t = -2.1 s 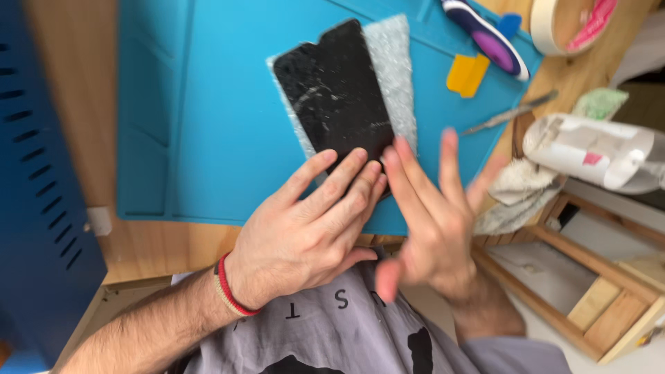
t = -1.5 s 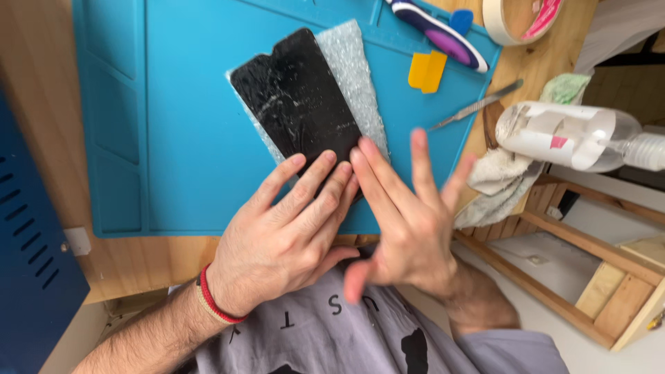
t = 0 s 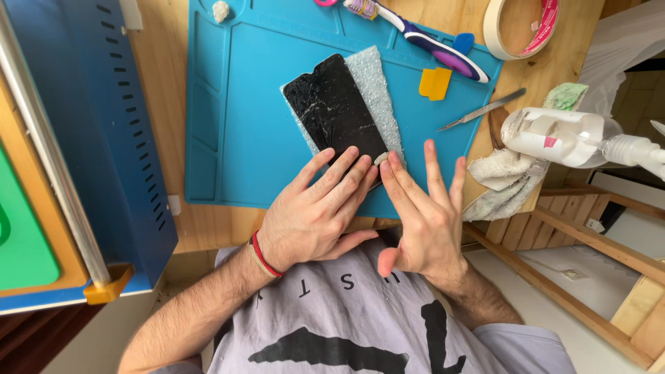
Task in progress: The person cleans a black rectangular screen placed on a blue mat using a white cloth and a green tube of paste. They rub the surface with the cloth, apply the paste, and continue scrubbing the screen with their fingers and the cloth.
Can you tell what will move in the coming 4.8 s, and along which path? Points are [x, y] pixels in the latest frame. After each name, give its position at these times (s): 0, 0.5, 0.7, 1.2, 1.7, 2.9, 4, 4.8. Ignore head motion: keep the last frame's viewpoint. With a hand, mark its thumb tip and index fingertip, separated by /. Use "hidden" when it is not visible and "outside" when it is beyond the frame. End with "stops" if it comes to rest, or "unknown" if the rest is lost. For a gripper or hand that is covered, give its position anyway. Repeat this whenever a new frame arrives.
small whitish wad: [380, 159] [378, 158] [378, 158] [376, 157] [359, 156] [359, 157] hidden [348, 160]
left hand: [381, 237]/[375, 168] [377, 231]/[372, 164] [343, 200]/[342, 163] [361, 201]/[319, 134] [358, 201]/[323, 159] [365, 219]/[354, 184] [361, 217]/[354, 183] [367, 226]/[357, 189]
right hand: [377, 271]/[378, 159] [372, 245]/[371, 134] [369, 236]/[368, 137] [386, 255]/[377, 159] [383, 248]/[362, 161] [367, 259]/[355, 159] [360, 244]/[350, 142] [395, 255]/[352, 176]

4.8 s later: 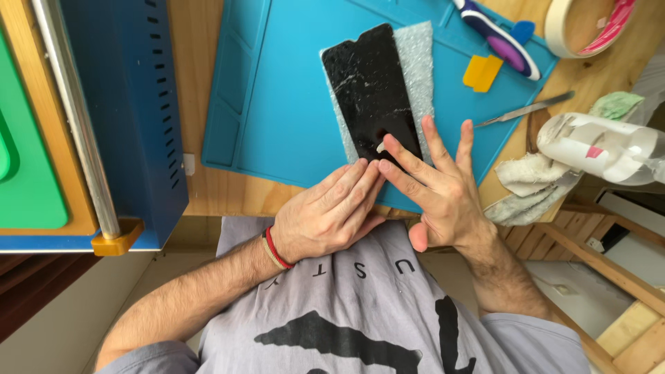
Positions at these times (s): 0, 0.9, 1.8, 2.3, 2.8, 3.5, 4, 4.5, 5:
black cracked phone screen: [372, 102] [383, 111] [394, 139] [380, 129] [380, 130] [387, 143] [387, 147] stops
bubble wrap sheet: [390, 98] [396, 104] [401, 110] [397, 104] [395, 119] stops
small whitish wad: [381, 146] [391, 147] [405, 156] [413, 160] hidden hidden [415, 181] [408, 180] [401, 180]
left hand: [388, 217]/[384, 178] [366, 185]/[335, 75] [377, 180]/[401, 101] [384, 170]/[386, 80] [383, 168]/[385, 85] [388, 184]/[380, 104] [388, 188]/[382, 104] stops
right hand: [417, 251]/[381, 164] [393, 150]/[392, 135] [428, 157]/[398, 150] [417, 219]/[437, 157] [426, 259]/[447, 167] [412, 273]/[407, 179] [413, 294]/[428, 216] [399, 291]/[412, 215] [399, 281]/[404, 202]

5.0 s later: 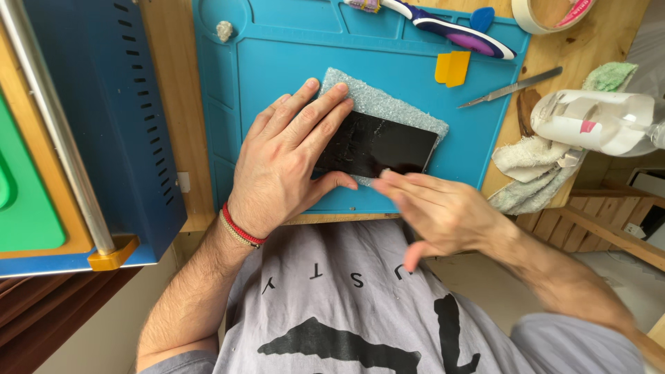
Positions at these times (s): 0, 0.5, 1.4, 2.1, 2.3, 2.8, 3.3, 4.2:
left hand: [365, 182]/[349, 100] [366, 186]/[348, 100] [363, 184]/[346, 99] [362, 184]/[344, 99] [361, 184]/[344, 101] [361, 181]/[345, 101] [356, 171]/[346, 101] [359, 175]/[347, 100]
right hand: [396, 275]/[387, 193] [384, 267]/[381, 168] [394, 159]/[398, 152] [384, 245]/[377, 177] [376, 248]/[363, 161] [399, 256]/[363, 169] [379, 257]/[343, 163] [382, 259]/[346, 163]

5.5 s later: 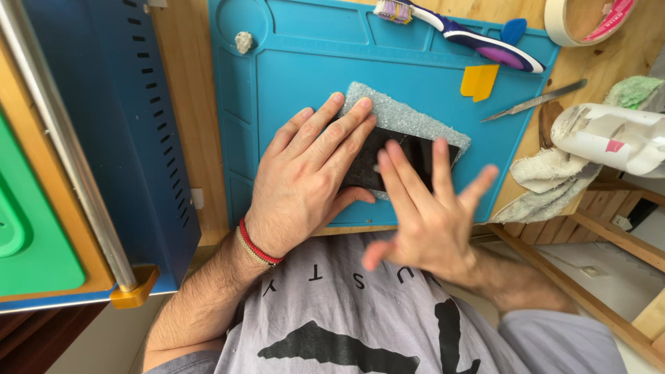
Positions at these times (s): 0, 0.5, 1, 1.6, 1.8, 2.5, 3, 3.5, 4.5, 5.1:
black cracked phone screen: [375, 158] [376, 158] [373, 158] [373, 160] [376, 158] [375, 159] [372, 158] [384, 168] stops
small whitish wad: [378, 167] [381, 147] [397, 167] [396, 162] [393, 162] [396, 166] [390, 158] [409, 156] hidden hidden
left hand: [384, 196]/[372, 118] [385, 197]/[371, 117] [386, 198]/[371, 117] [385, 198]/[372, 118] [385, 199]/[372, 118] [385, 197]/[372, 116] [388, 193]/[374, 116] [397, 203]/[369, 133] [390, 194]/[374, 126] [392, 196]/[374, 124]
right hand: [357, 261]/[378, 152] [398, 252]/[403, 126] [412, 280]/[398, 178] [390, 268]/[390, 151] [385, 269]/[392, 153] [375, 269]/[391, 152] [367, 264]/[398, 145] [400, 236]/[418, 149] [403, 259]/[395, 141] [435, 163]/[430, 142]

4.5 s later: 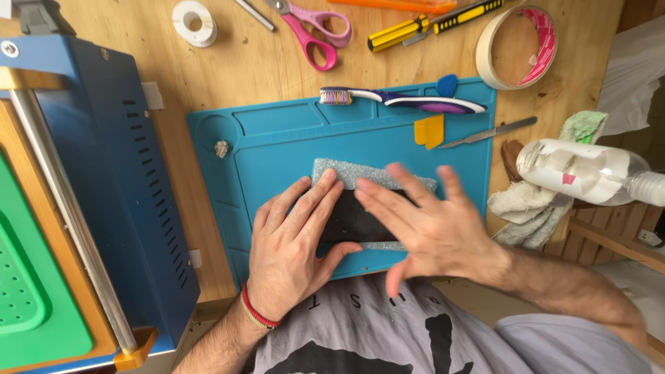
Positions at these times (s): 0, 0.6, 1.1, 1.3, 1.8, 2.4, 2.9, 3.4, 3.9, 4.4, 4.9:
black cracked phone screen: [355, 215] [356, 218] [351, 217] [351, 220] [345, 219] [343, 218] [342, 217] [338, 212] stops
bubble wrap sheet: [364, 184] [364, 184] [360, 194] [361, 196] [359, 197] [350, 189] stops
left hand: [363, 242]/[341, 185] [363, 245]/[339, 183] [360, 248]/[341, 185] [352, 253]/[342, 182] [351, 248]/[344, 180] [349, 243]/[343, 179] [348, 243]/[341, 177] stops
right hand: [387, 302]/[368, 191] [398, 213]/[389, 196] [408, 219]/[387, 217] [424, 205]/[394, 212] [397, 262]/[378, 214] [406, 302]/[373, 208] [400, 307]/[367, 205] [386, 306]/[362, 199] [388, 304]/[364, 197] [400, 306]/[384, 206] [376, 306]/[356, 199]

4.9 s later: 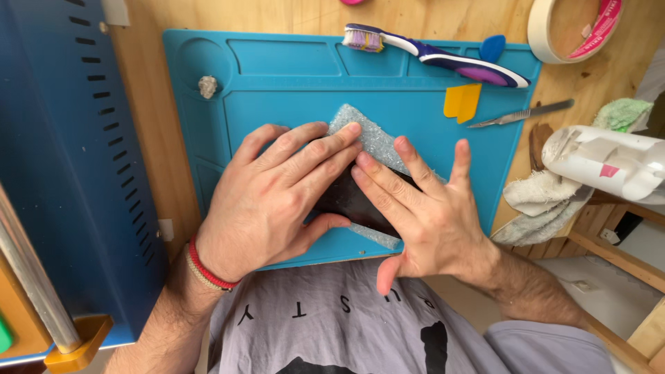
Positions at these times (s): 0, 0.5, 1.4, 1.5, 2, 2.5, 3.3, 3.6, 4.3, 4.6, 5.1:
right hand: [386, 301]/[368, 177] [381, 298]/[385, 170] [402, 306]/[400, 183] [376, 293]/[373, 168] [414, 301]/[398, 182] [428, 198]/[430, 185] [388, 182]/[396, 180] [385, 274]/[384, 193] [395, 293]/[367, 180] [399, 291]/[368, 178] [419, 304]/[390, 188]

